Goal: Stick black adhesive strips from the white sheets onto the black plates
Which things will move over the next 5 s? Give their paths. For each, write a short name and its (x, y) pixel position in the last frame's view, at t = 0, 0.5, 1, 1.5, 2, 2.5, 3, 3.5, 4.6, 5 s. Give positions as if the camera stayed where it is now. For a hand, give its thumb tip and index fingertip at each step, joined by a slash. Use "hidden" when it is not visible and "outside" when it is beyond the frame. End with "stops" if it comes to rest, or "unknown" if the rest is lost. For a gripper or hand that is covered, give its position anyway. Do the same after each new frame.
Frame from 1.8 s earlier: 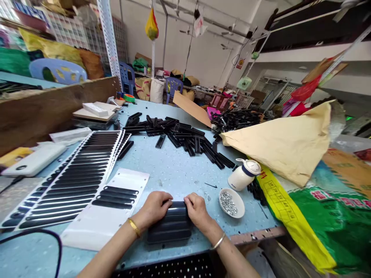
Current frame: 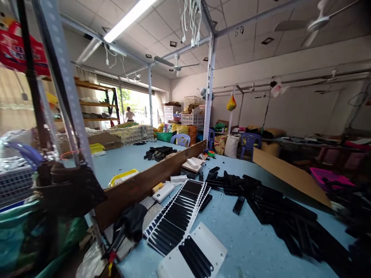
black textured plate: hidden hidden outside (277, 277) (277, 277) (277, 277) (277, 277) (277, 277) (274, 277) (273, 271)

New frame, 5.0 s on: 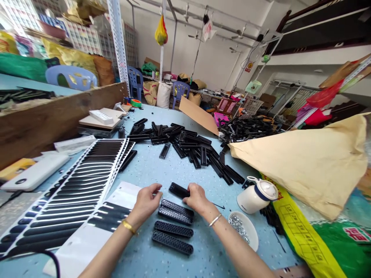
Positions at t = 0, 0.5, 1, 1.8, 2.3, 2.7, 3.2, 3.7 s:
black textured plate: (172, 242) (172, 242) (171, 248) (174, 258) stops
black textured plate: (173, 229) (173, 229) (172, 239) (175, 245) stops
black textured plate: (176, 215) (176, 215) (173, 231) (176, 235) stops
black textured plate: (177, 208) (177, 208) (174, 222) (177, 226) stops
black textured plate: (181, 192) (175, 203) (175, 215) (179, 218) stops
small white backing sheet: (101, 229) (101, 229) (101, 229) (101, 229) outside outside outside outside
black adhesive strip: (108, 219) (108, 219) (108, 219) (108, 219) (108, 219) (108, 219) (108, 219) outside
left hand: (162, 192)/(164, 189) (166, 190)/(168, 190) (162, 207)/(167, 209) (116, 193)/(133, 190) outside outside outside outside
right hand: (185, 201)/(185, 194) (184, 192)/(182, 195) (196, 208)/(186, 212) outside outside outside outside outside

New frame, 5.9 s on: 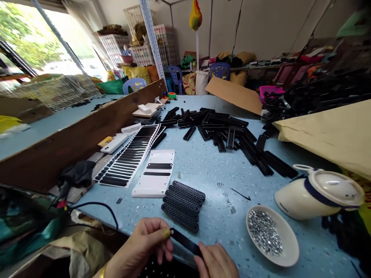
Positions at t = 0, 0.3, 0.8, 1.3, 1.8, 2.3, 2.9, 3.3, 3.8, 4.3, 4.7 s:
black textured plate: (180, 219) (180, 219) (177, 231) (174, 231) (174, 230) (171, 230) stops
black adhesive strip: (187, 242) (202, 230) (189, 229) (184, 231) (182, 231) (179, 231) (179, 232) stops
left hand: (174, 230)/(172, 242) (160, 214)/(160, 209) (154, 223)/(158, 215) (154, 222)/(159, 210) (154, 222)/(159, 211) (154, 221)/(158, 212) stops

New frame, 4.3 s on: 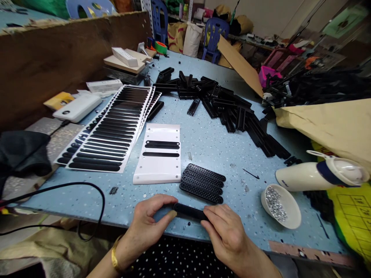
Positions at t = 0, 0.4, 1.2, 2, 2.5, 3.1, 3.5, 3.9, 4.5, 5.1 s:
black textured plate: (188, 213) (187, 213) (187, 212) (188, 212) (187, 211) (190, 212) (189, 211) (195, 213) (197, 213) (201, 213)
black adhesive strip: (189, 211) (188, 211) (188, 209) (189, 210) (188, 209) (191, 209) (190, 208) (196, 211) (199, 212) (204, 211)
left hand: (173, 210)/(177, 201) (173, 210)/(178, 203) (174, 209)/(180, 209) (178, 209)/(181, 203) (175, 201)/(180, 200) (180, 202)/(182, 205) (180, 203)/(182, 206) (179, 204)/(180, 203) (189, 215)/(189, 200) (206, 214)/(211, 213)
right hand: (208, 220)/(201, 213) (208, 219)/(201, 213) (208, 219)/(200, 213) (210, 218)/(201, 211) (210, 218)/(202, 213) (206, 219)/(203, 211) (208, 221)/(203, 209) (223, 228)/(225, 215) (217, 223)/(216, 211) (219, 223)/(215, 212)

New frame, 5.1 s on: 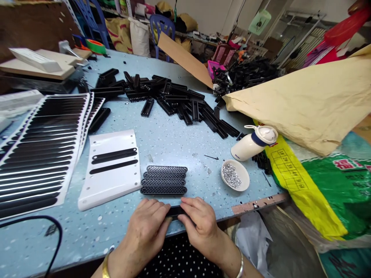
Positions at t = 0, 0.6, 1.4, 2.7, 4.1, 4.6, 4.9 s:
black textured plate: (165, 213) (157, 211) (153, 213) (154, 213) stops
black adhesive strip: (166, 211) (158, 209) (153, 211) stops
thin black pick tool: (211, 157) (210, 154) (188, 208) (204, 188) stops
left hand: (169, 213)/(174, 210) (162, 212)/(170, 200) (170, 212)/(174, 208) (170, 213)/(175, 210) (148, 219)/(155, 218) (147, 219)/(155, 219) (150, 217)/(157, 216)
right hand: (183, 215)/(177, 207) (211, 158)/(210, 157) (190, 207)/(185, 216) (207, 191)/(201, 193) (177, 210)/(182, 219) (179, 210)/(184, 213) (181, 201)/(179, 203)

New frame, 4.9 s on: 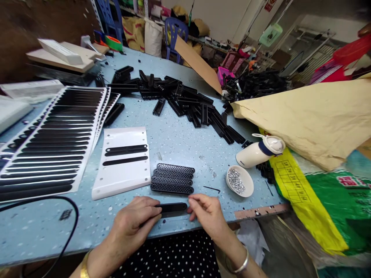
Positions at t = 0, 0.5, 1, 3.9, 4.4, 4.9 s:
small white backing sheet: (123, 161) (123, 161) (103, 232) (107, 157) stops
black adhesive strip: (126, 152) (126, 152) (126, 152) (171, 204) (183, 193) (186, 190)
left hand: (159, 212)/(167, 212) (115, 207)/(119, 187) outside (157, 213)/(151, 221) (143, 198)/(142, 195) (150, 196)/(151, 192)
right hand: (189, 199)/(186, 202) (198, 207)/(193, 202) outside/(71, 257) (160, 219)/(158, 207) (197, 206)/(190, 201) (194, 194)/(189, 193)

